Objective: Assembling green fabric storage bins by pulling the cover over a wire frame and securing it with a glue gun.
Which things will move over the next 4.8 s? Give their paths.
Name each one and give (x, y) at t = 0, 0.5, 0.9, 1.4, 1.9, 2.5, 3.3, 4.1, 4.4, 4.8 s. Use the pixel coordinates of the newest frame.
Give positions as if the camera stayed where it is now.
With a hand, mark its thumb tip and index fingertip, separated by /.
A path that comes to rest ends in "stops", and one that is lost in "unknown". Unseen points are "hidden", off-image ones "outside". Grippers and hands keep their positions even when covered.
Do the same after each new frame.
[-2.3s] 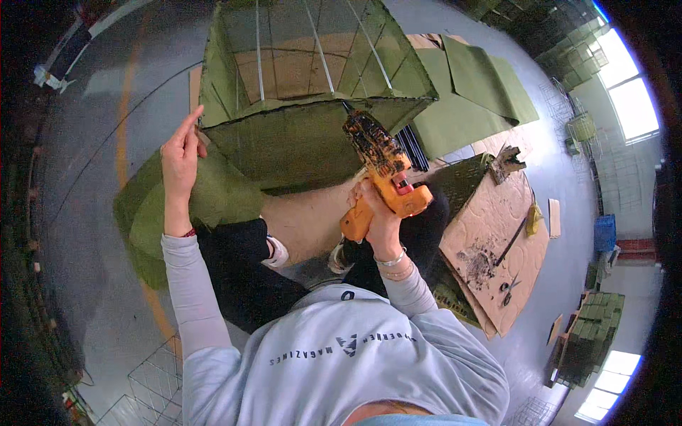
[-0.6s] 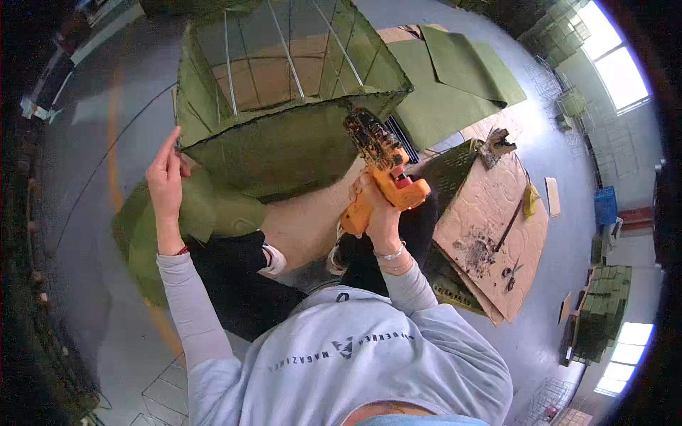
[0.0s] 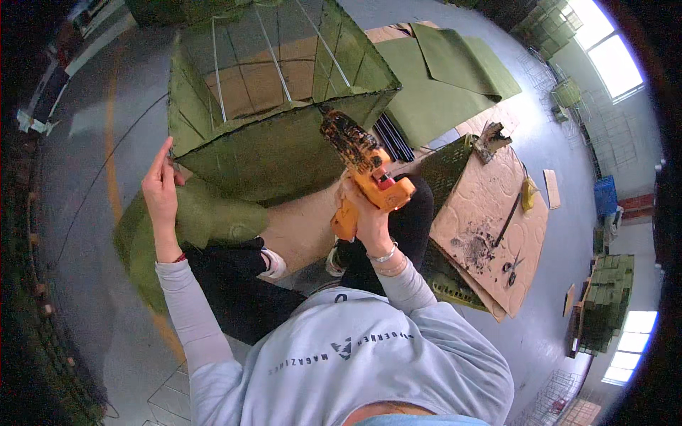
orange hot glue gun: (367, 165) (398, 159) (410, 157) (429, 152) (438, 151) (423, 154) (386, 161) (373, 163) (352, 167) (332, 171)
right hand: (343, 185)/(348, 177) (371, 174)/(376, 167) (385, 170)/(389, 162) (401, 161)/(407, 154) (411, 157)/(413, 153) (398, 164)/(401, 159) (362, 177)/(368, 168) (350, 183)/(353, 175) (334, 187)/(338, 178) (321, 191)/(325, 181)

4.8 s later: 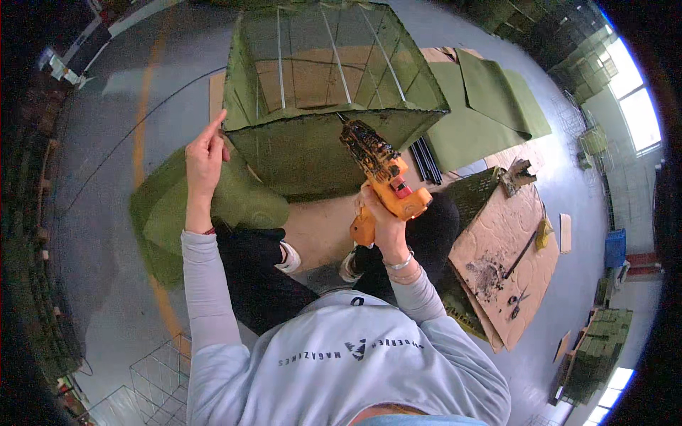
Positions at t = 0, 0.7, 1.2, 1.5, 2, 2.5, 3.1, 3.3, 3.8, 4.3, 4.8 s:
orange hot glue gun: (385, 175) (415, 181) (537, 184) (463, 174) (303, 179) (419, 157) (512, 217) (520, 221) (513, 216) stops
green mesh fabric sheet: (181, 208) (181, 208) (181, 208) (181, 208) (181, 208) (181, 208) (179, 185) (160, 170) (54, 128) outside outside
left hand: (218, 137)/(224, 113) (219, 136)/(226, 111) (211, 133)/(216, 110) (213, 140)/(216, 120) (223, 146)/(224, 136) (189, 139)/(191, 125) (124, 124)/(121, 109) (92, 96)/(92, 85) unknown
right hand: (360, 194)/(365, 185) (397, 189)/(401, 180) (531, 184)/(527, 171) (447, 180)/(442, 167) (285, 208)/(290, 199) (400, 174)/(405, 162) (507, 207)/(502, 209) (500, 208)/(499, 211) (270, 117)/(249, 159) outside outside

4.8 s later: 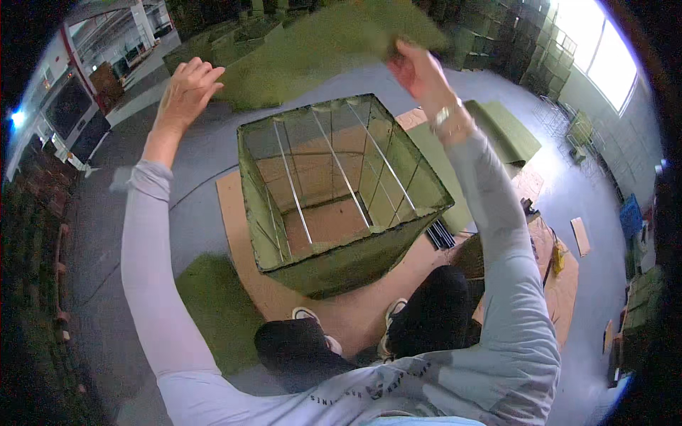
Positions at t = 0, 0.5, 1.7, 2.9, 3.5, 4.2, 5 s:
green mesh fabric sheet: (304, 51) (338, 106) (346, 186) (331, 188) (333, 177) (351, 193) (340, 184)
left hand: (218, 89)/(223, 65) (295, 123)/(294, 109) (249, 266)/(251, 258) (251, 281)/(255, 271) (250, 283)/(253, 273) (253, 273)/(250, 263) (225, 218)/(228, 223)
right hand: (396, 40)/(389, 38) (397, 101)/(393, 105) (450, 185)/(452, 193) (452, 191)/(456, 200) (450, 193)/(451, 201) (393, 199)/(393, 177) (459, 182)/(458, 197)

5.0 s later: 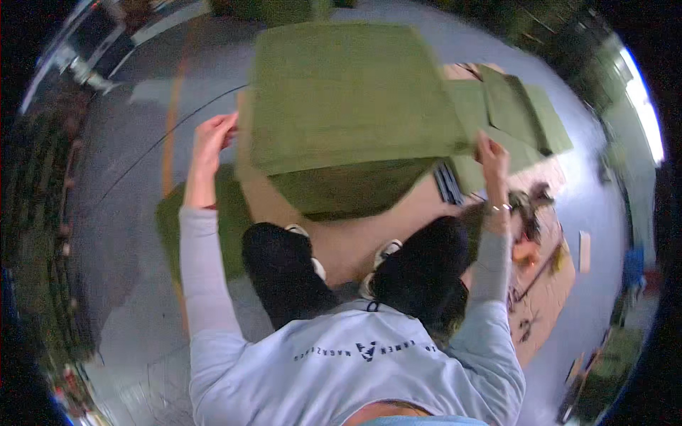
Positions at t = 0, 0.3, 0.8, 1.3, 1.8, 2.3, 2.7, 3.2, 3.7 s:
left hand: (228, 118)/(230, 124) (228, 121)/(228, 125) (227, 120)/(227, 124) (228, 120)/(228, 124) (231, 122)/(232, 125) (237, 120)/(239, 123) (232, 122)/(235, 124) (274, 150)/(264, 118) (303, 167)/(287, 129)
right hand: (475, 130)/(471, 146) (470, 129)/(463, 143) (465, 134)/(463, 148) (476, 134)/(466, 149) (463, 135)/(458, 146) (469, 134)/(464, 144) (465, 133)/(459, 138) (389, 158)/(399, 121) (323, 183)/(337, 131)

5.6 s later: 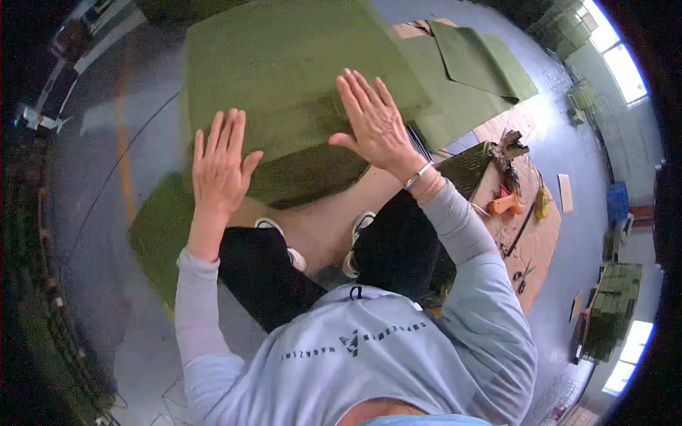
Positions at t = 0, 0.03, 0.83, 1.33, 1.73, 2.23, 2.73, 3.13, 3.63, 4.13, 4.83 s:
green fabric bin with wire frame: (298, 168) (298, 168) (298, 168) (298, 168) (298, 168) (298, 168) (298, 168) (294, 156) (289, 127) (298, 137) (297, 140)
green mesh fabric sheet: (296, 80) (296, 80) (296, 80) (296, 80) (296, 80) (296, 80) (296, 80) (281, 82) (279, 84) (301, 90) (298, 89)
left hand: (259, 153)/(238, 114) (258, 153)/(236, 115) (264, 170)/(236, 122) (273, 156)/(249, 109) (278, 154)/(258, 113) (241, 160)/(218, 124) (214, 152)/(199, 122) (188, 56)/(175, 52) (161, 61)/(170, 61) (166, 147)/(168, 147) (166, 152)/(172, 153)
right hand: (321, 145)/(337, 84) (322, 144)/(337, 85) (331, 132)/(339, 79) (319, 137)/(319, 89) (310, 142)/(308, 98) (363, 114)/(382, 77) (398, 106)/(419, 78) (420, 110)/(410, 119) (426, 78)/(414, 72) (426, 35)/(427, 19) (367, 26)/(387, 18)

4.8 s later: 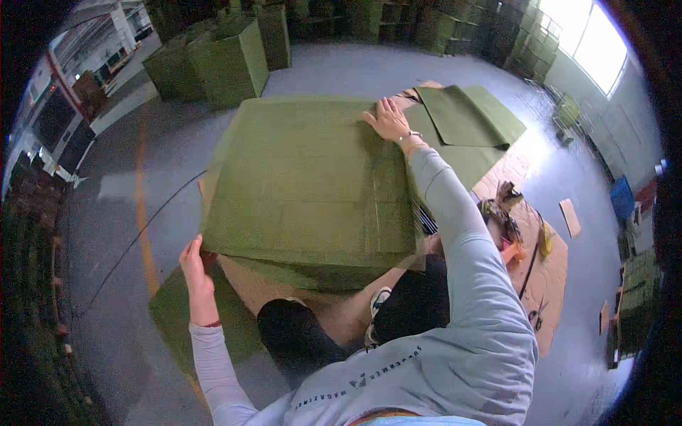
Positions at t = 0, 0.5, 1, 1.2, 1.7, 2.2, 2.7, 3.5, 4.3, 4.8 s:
green fabric bin with wire frame: (314, 229) (326, 224) (363, 201) (333, 209) (341, 209) (316, 220) (327, 222) (329, 253) (335, 280) (332, 284)
green mesh fabric sheet: (311, 181) (321, 195) (363, 180) (335, 192) (343, 195) (316, 208) (329, 209) (323, 201) (333, 217) (321, 213)
left hand: (195, 237)/(201, 239) (203, 266)/(205, 263) (266, 122)/(251, 112) (237, 120)/(224, 128) (237, 122)/(235, 126) (241, 112)/(234, 113) (264, 111)/(255, 120) (224, 139)/(206, 129) (268, 272)/(251, 231) (230, 274)/(236, 253)
right hand: (364, 110)/(380, 98) (358, 107)/(369, 102) (403, 101)/(402, 101) (385, 104)/(382, 102) (384, 113)/(381, 103) (345, 105)/(351, 108) (362, 105)/(361, 106) (396, 164)/(399, 140) (394, 243)/(399, 205) (393, 255)/(398, 210)

